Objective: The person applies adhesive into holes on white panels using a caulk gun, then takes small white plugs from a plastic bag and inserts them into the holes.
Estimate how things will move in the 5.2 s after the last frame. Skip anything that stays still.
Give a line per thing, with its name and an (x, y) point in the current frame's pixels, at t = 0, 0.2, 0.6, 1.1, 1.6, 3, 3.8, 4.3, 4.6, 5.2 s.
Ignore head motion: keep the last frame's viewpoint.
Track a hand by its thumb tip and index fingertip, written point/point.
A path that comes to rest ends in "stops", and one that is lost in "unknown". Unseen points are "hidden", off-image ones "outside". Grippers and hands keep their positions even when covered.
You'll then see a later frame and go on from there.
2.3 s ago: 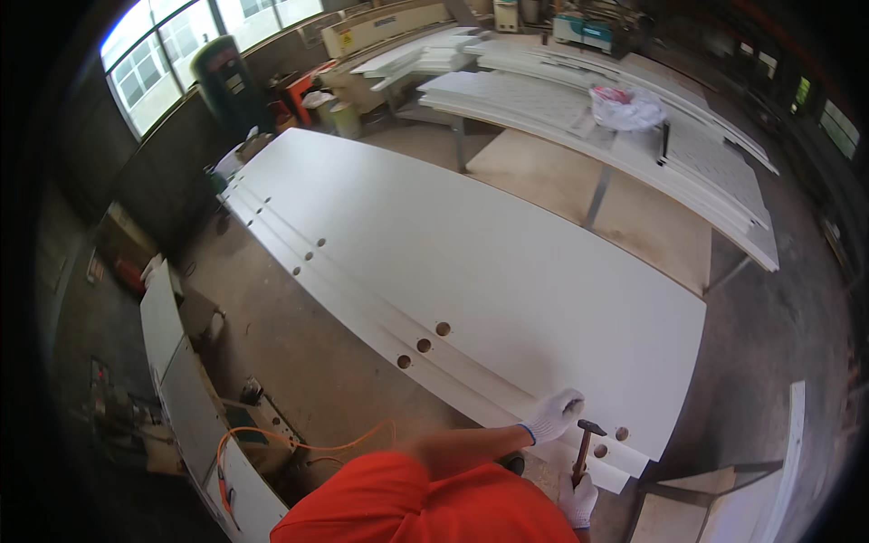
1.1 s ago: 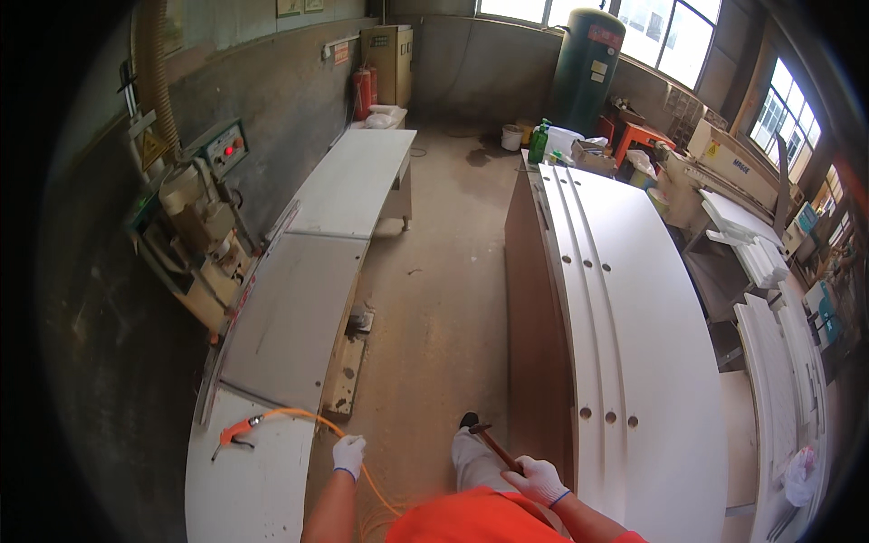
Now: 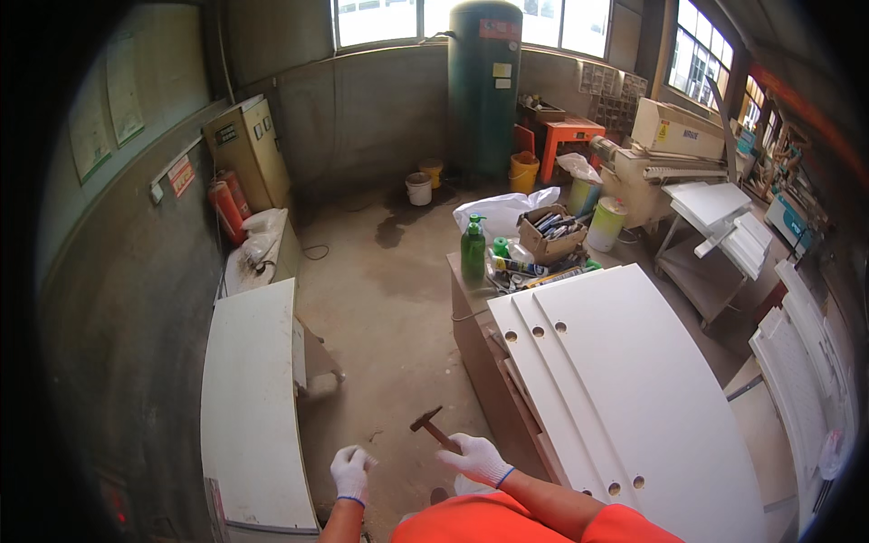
hammer with wooden handle: (437, 433) (447, 371) (517, 303) (532, 314) (511, 317) hidden hidden hidden hidden hidden
yellow caulk gun with adhesive cartridge: (546, 280) (546, 280) (546, 280) (546, 280) (551, 287) (487, 369) (494, 350) (496, 350) (509, 350) (519, 342)
thin metal punch: hidden hidden (466, 314) (488, 318) hidden hidden hidden hidden hidden hidden
left hand: (361, 451)/(361, 449) (441, 375)/(441, 372) (464, 318)/(460, 314) (480, 319)/(473, 329) (477, 288)/(471, 298) (491, 382)/(509, 374) (499, 368)/(514, 358) (496, 371)/(513, 361) (510, 372)/(527, 362) (521, 364)/(536, 354)
right hand: (437, 454)/(447, 446) (441, 387)/(451, 389) (511, 290)/(511, 299) (527, 301)/(523, 309) (529, 297)/(529, 305) (418, 432)/(437, 419) (432, 408)/(431, 411) (440, 408)/(444, 398) (442, 407)/(444, 396) (465, 398)/(457, 394)

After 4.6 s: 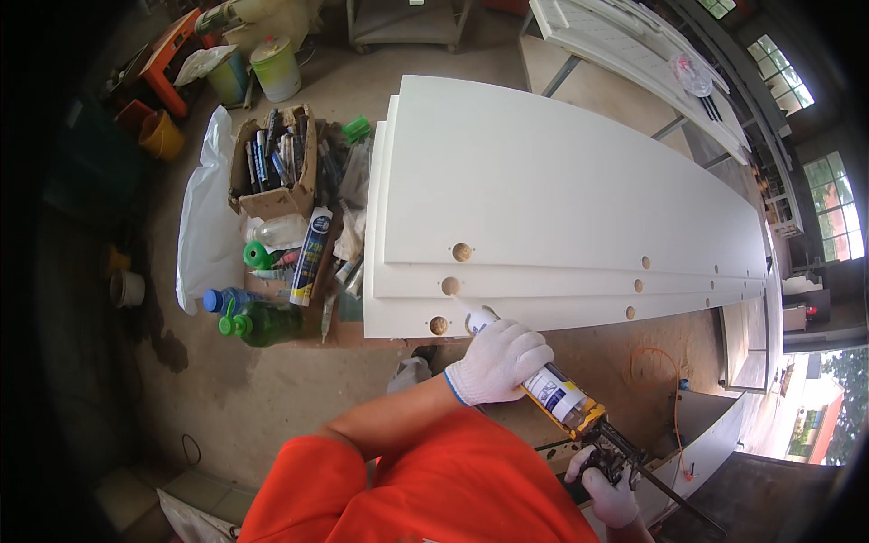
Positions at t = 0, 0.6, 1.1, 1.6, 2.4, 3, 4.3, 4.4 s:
yellow caulk gun with adhesive cartridge: (570, 405) (565, 386) (577, 361) (579, 347) (693, 404) (705, 380) (730, 344) (730, 340)
left hand: (533, 373)/(545, 355) (527, 355)/(536, 338) (534, 331)/(548, 310) (533, 324)/(545, 300) (666, 383)/(681, 374) (670, 368)/(684, 354) (690, 336)/(704, 324) (691, 329)/(704, 317)
right hand: (586, 474)/(573, 472) (586, 453)/(578, 461) (583, 433)/(576, 434) (626, 409)/(589, 407) (663, 460)/(655, 461) (691, 433)/(686, 434) (719, 401)/(712, 397) (718, 397)/(710, 395)

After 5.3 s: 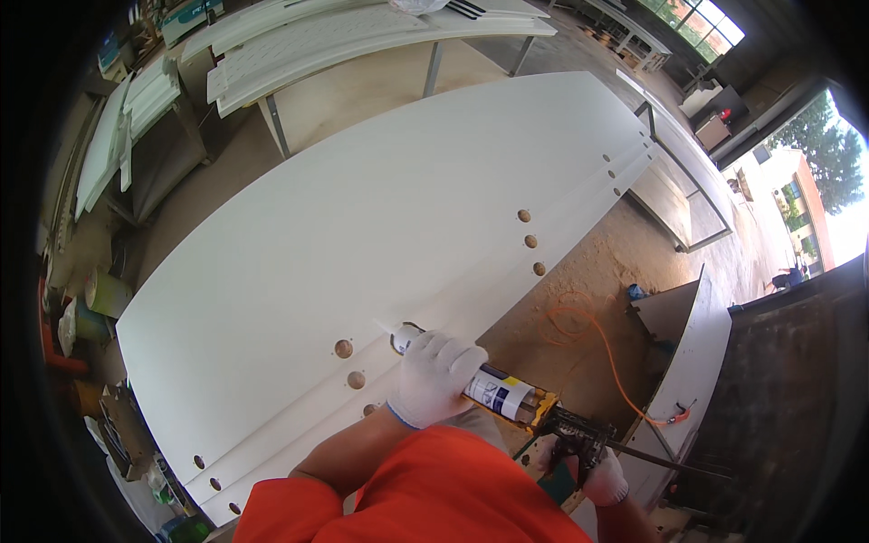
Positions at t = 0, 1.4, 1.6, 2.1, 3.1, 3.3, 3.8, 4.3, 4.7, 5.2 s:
yellow caulk gun with adhesive cartridge: (523, 403) (624, 307) (631, 308) (629, 296) (622, 265) (622, 258) (626, 249) (687, 240) (677, 232) (679, 218)
left hand: (477, 378)/(481, 360) (603, 297)/(607, 281) (607, 293)/(617, 275) (601, 280)/(610, 260) (595, 251)/(600, 231) (594, 242)/(597, 222) (595, 234)/(603, 214) (665, 226)/(674, 211) (661, 216)/(667, 204) (661, 210)/(666, 196)
right hand: (566, 452)/(546, 449) (667, 337)/(641, 343) (661, 360)/(645, 351) (657, 342)/(653, 346) (652, 318)/(642, 320) (652, 307)/(650, 312) (680, 279)/(652, 298) (698, 279)/(689, 275) (692, 268)/(690, 273) (704, 242)/(695, 247)

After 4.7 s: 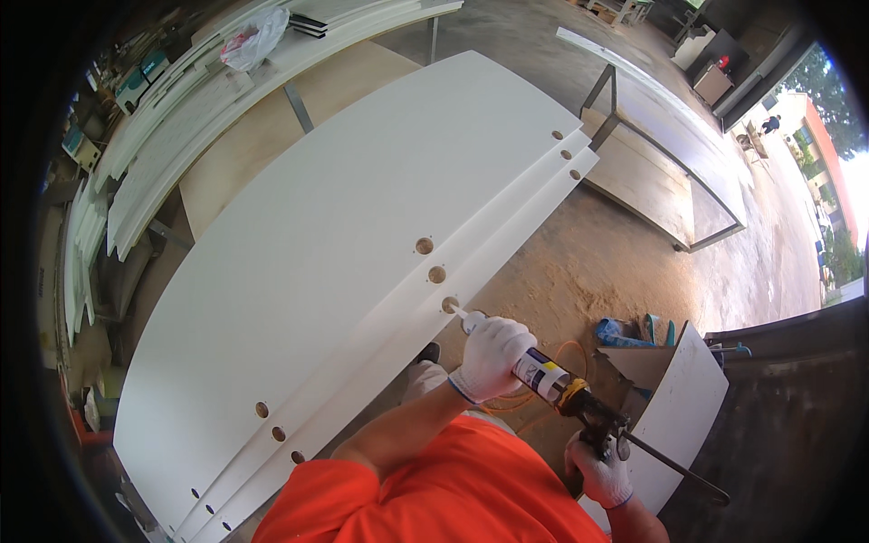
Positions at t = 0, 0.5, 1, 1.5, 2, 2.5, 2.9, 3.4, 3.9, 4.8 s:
yellow caulk gun with adhesive cartridge: (558, 387) (559, 368) (563, 346) (553, 334) (564, 313) (545, 281) (564, 255) (674, 226) (662, 209) (659, 188)
left hand: (527, 357)/(534, 342) (525, 347)/(530, 327) (524, 322)/(528, 300) (517, 311)/(517, 288) (519, 288)/(523, 262) (508, 267)/(505, 239) (522, 246)/(525, 219) (644, 207)/(652, 189) (636, 196)/(641, 179) (632, 174)/(635, 157)
right hand: (577, 450)/(572, 457) (596, 433)/(588, 423) (596, 421)/(585, 417) (616, 393)/(593, 395) (612, 388)/(590, 363) (629, 344)/(589, 335) (652, 294)/(604, 307) (689, 277)/(680, 274) (686, 256)/(690, 265) (687, 231)/(681, 234)

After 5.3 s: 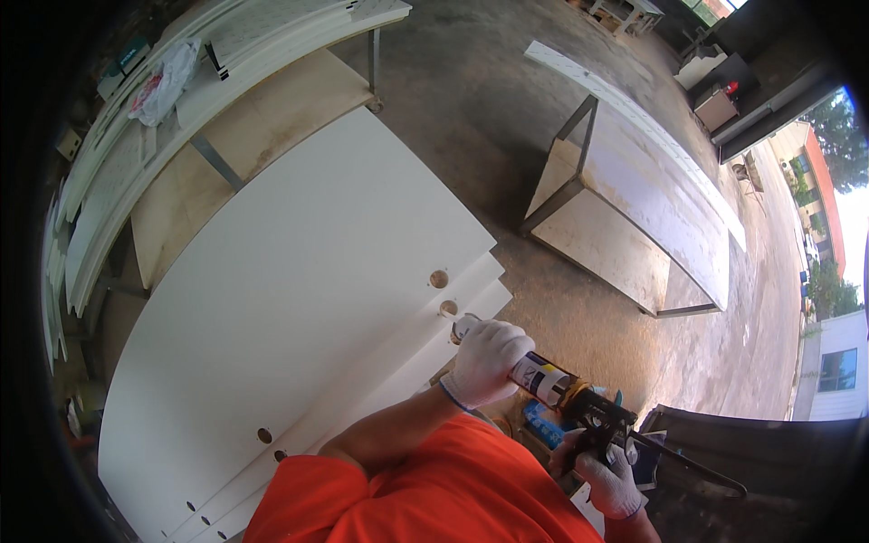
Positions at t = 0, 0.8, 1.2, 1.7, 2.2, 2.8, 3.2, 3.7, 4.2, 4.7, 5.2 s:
yellow caulk gun with adhesive cartridge: (557, 387) (550, 365) (553, 360) (472, 500) outside hidden hidden hidden hidden hidden hidden
left hand: (524, 362)/(532, 346) (519, 335)/(524, 316) (521, 333)/(527, 315) (410, 483)/(399, 478) unknown
right hand: (578, 463)/(568, 446) (570, 442)/(563, 436) (617, 424)/(578, 413) (532, 424)/(475, 407) outside unknown

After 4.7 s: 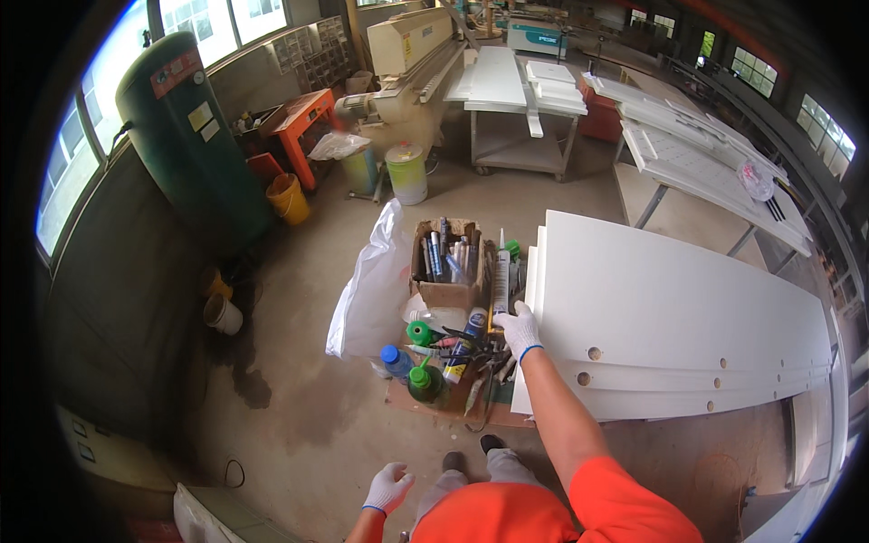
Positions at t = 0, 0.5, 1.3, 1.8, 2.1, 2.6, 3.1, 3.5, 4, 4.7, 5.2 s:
yellow caulk gun with adhesive cartridge: (500, 305) (512, 330) hidden hidden hidden hidden hidden hidden hidden hidden hidden
left hand: (411, 478)/(403, 468) (479, 483)/(481, 476) (805, 488)/(805, 491) unknown
right hand: (494, 321)/(504, 315) (605, 464)/(607, 458) outside (731, 528)/(729, 518) outside (749, 517)/(747, 515) (763, 502)/(761, 500) (814, 446)/(811, 450) (824, 383)/(822, 383) (822, 275)/(819, 273) (793, 215)/(787, 212)

